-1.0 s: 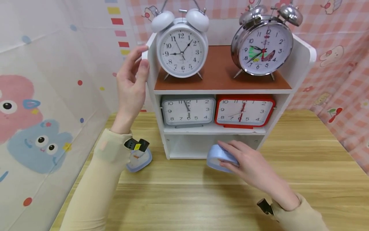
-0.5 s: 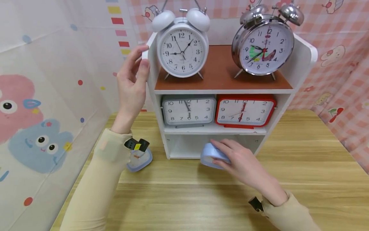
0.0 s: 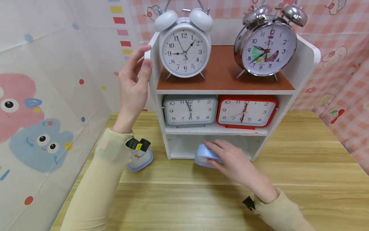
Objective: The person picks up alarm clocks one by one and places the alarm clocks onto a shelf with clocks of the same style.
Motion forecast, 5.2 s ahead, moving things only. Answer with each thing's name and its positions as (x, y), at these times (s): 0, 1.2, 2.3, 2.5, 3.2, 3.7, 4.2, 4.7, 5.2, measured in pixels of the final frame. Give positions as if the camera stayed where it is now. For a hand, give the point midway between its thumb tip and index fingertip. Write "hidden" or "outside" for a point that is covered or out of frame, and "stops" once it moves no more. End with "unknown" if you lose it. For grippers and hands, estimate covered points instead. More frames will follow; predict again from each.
small light blue alarm clock: (208, 156) (193, 151) (190, 146) stops
left hand: (152, 58) (152, 58) (152, 58) (152, 58) (152, 58) (151, 58) (152, 58) (142, 61) (142, 85)
right hand: (204, 150) (187, 146) (185, 140) (185, 138) (183, 139) (183, 138) (182, 144) (183, 151) (193, 153)

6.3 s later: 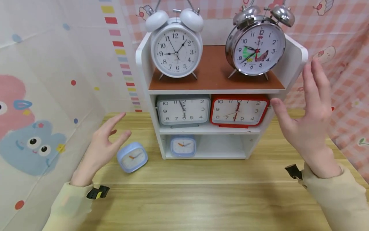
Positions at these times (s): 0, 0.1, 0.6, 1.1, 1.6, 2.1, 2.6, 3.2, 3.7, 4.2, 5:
small light blue alarm clock: (133, 157) (133, 157) (133, 157) (133, 157) (133, 158) (133, 157) (141, 159) (160, 165) (175, 168) (190, 167) (212, 167)
left hand: (130, 122) (133, 126) (138, 142) (135, 148) (134, 149) (134, 149) (141, 153) (161, 160) (175, 163) (191, 163) (212, 162)
right hand: (284, 83) (289, 77) (283, 68) (281, 72) stops

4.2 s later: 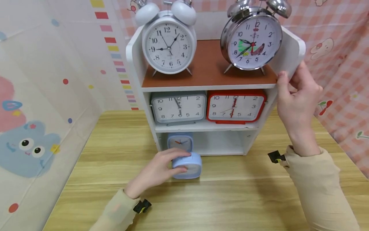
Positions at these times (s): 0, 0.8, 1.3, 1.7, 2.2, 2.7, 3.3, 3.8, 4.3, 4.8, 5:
small light blue alarm clock: (187, 166) (209, 165) (216, 160) (223, 157) (227, 153) (226, 150) (226, 146) (226, 144) stops
left hand: (188, 161) (209, 159) (217, 155) (224, 152) (227, 149) (226, 145) (226, 142) (226, 139) stops

